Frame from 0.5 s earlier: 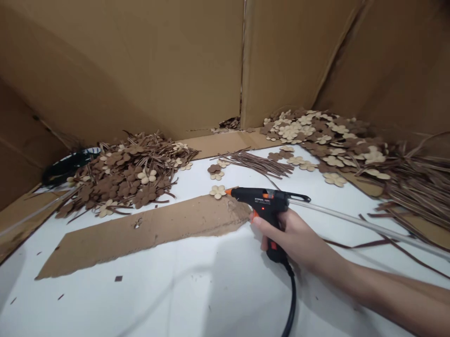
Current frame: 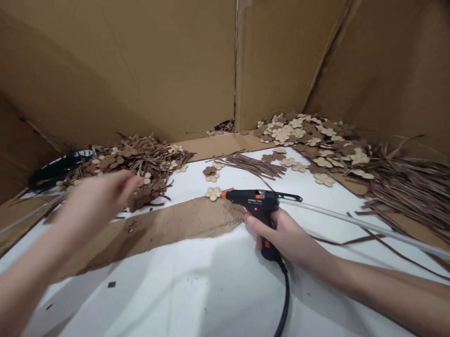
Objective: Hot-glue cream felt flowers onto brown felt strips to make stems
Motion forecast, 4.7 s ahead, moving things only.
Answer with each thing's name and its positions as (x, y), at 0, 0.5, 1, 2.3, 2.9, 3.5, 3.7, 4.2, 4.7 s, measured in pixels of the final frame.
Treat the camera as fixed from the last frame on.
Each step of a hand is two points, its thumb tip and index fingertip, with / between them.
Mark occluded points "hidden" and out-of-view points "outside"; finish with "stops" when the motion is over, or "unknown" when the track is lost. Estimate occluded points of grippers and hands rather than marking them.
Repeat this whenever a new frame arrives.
black hot glue gun: (259, 205) (263, 200) (268, 199) (265, 217) (267, 216) stops
cream felt flower: (213, 194) (213, 190) (213, 214) (212, 205) (215, 208) stops
left hand: (137, 186)/(132, 191) (214, 191)/(209, 192) (216, 208)/(213, 214) (213, 212)/(211, 218) (214, 211)/(215, 215) (217, 213)/(219, 217) stops
right hand: (246, 216)/(248, 223) (251, 207)/(249, 214) (251, 208)/(258, 225) (248, 224)/(253, 236) (249, 224)/(256, 237) (248, 226)/(261, 240) (249, 226)/(261, 238) (250, 226)/(258, 234) (250, 225)/(257, 232)

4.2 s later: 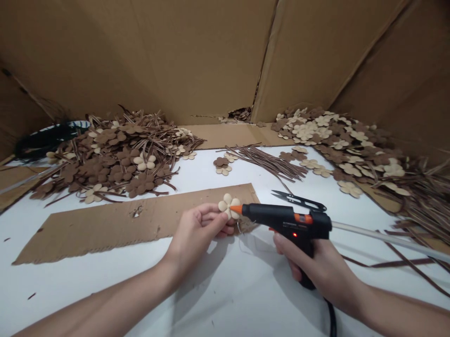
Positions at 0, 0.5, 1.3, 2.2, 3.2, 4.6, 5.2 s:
black hot glue gun: (296, 226) (296, 227) (297, 227) (296, 227) (308, 214) (331, 179) (333, 180)
left hand: (233, 213)/(233, 214) (232, 213)/(233, 215) (231, 211)/(233, 214) (231, 211)/(231, 213) (223, 204)/(216, 195) (257, 155)/(253, 150) (248, 179)/(243, 188)
right hand: (271, 233)/(276, 241) (272, 232)/(275, 239) (273, 233)/(276, 245) (272, 233)/(282, 249) (282, 215)/(274, 228) (314, 176)/(290, 180) (303, 182)/(289, 188)

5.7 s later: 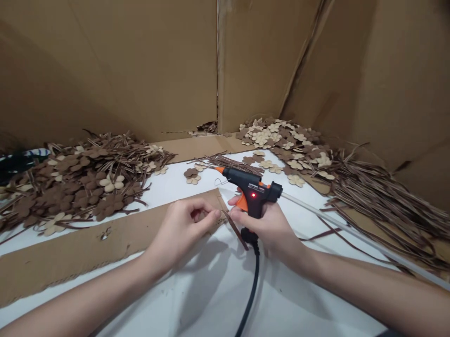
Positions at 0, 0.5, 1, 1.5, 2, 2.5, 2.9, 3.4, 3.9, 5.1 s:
black hot glue gun: (254, 190) (249, 194) (248, 198) (252, 192) (251, 194) (247, 203) stops
brown felt strip: (234, 227) (226, 224) (227, 228) (231, 224) (230, 225) (228, 240) (218, 250) (229, 244) (233, 240) (205, 251)
left hand: (223, 212)/(217, 225) (228, 217)/(226, 227) (231, 222)/(231, 232) (224, 233)/(226, 240) (221, 230)/(225, 239) (227, 224)/(226, 222) (221, 221)/(223, 225) (232, 215)/(226, 226) (220, 217)/(218, 229) (202, 229)/(190, 241)
right hand: (228, 211)/(232, 204) (226, 215)/(228, 209) (228, 216)/(231, 214) (232, 208)/(236, 207) (232, 211)/(235, 208) (228, 221)/(230, 218) stops

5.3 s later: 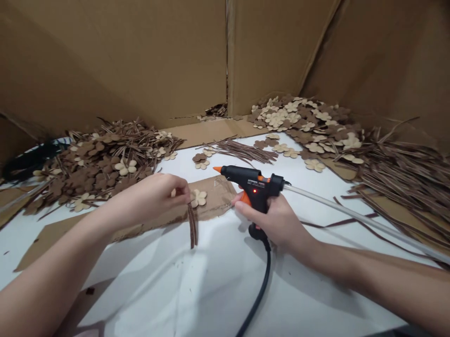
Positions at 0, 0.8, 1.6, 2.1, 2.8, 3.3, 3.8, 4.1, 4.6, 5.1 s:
black hot glue gun: (256, 187) (258, 189) (258, 187) (258, 187) (252, 195) (250, 194) (254, 192) stops
brown felt strip: (192, 223) (202, 217) (200, 221) (198, 224) (230, 226) (223, 214) (204, 219) (198, 219) (200, 213) (198, 227)
left hand: (192, 199)/(186, 207) (197, 198)/(189, 207) (198, 202)/(191, 209) (198, 207)/(188, 211) (229, 206)/(222, 217) (213, 198)/(202, 210) (202, 200)/(192, 209) (196, 198)/(185, 208) (200, 196)/(193, 204) (196, 203)/(189, 213)
right hand: (235, 202)/(235, 203) (235, 201)/(235, 201) (235, 198)/(238, 204) (236, 197)/(238, 203) (228, 223)/(233, 218) (230, 219)/(232, 211) (229, 217)/(233, 207) (229, 214)/(233, 206) stops

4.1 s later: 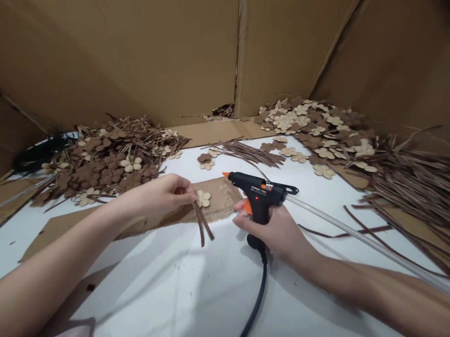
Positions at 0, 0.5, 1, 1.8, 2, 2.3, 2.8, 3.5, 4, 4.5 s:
black hot glue gun: (259, 195) (259, 195) (259, 195) (252, 205) stops
brown felt strip: (201, 221) (203, 214) (201, 229) (226, 229) (224, 226) (220, 222) (202, 231) (205, 217) stops
left hand: (200, 200)/(188, 208) (204, 197)/(196, 205) (200, 204)/(192, 214) (219, 208)/(214, 218) (215, 203)/(208, 215) (212, 202)/(202, 216) (200, 205)/(187, 216) (201, 193)/(196, 202) stops
right hand: (233, 217)/(237, 209) (234, 216)/(238, 210) (234, 216)/(237, 211) (228, 238)/(231, 221) (231, 232)/(230, 220) (229, 229)/(229, 218) (234, 229)/(231, 220) (234, 225)/(231, 218) stops

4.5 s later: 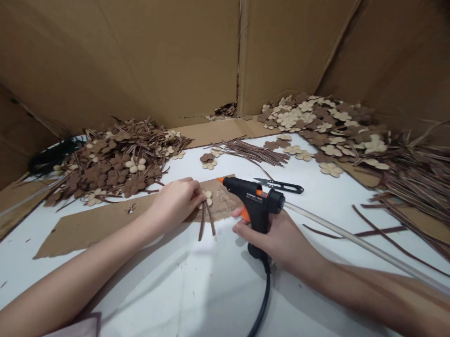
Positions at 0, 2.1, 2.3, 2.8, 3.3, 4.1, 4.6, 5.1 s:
cream felt flower: (207, 198) (230, 219) (229, 219) (232, 219) (232, 218) (230, 218) (229, 222) (218, 214)
brown felt strip: (207, 215) (239, 244) (239, 244) (240, 245) (240, 245) (239, 245) (241, 251) (231, 235)
right hand: (238, 225)/(234, 216) (237, 219)/(241, 213) (236, 219)/(241, 213) (234, 216)/(241, 210) (235, 216)/(240, 210) (236, 218)/(240, 212) (235, 225)/(235, 218) (236, 218)/(239, 211)

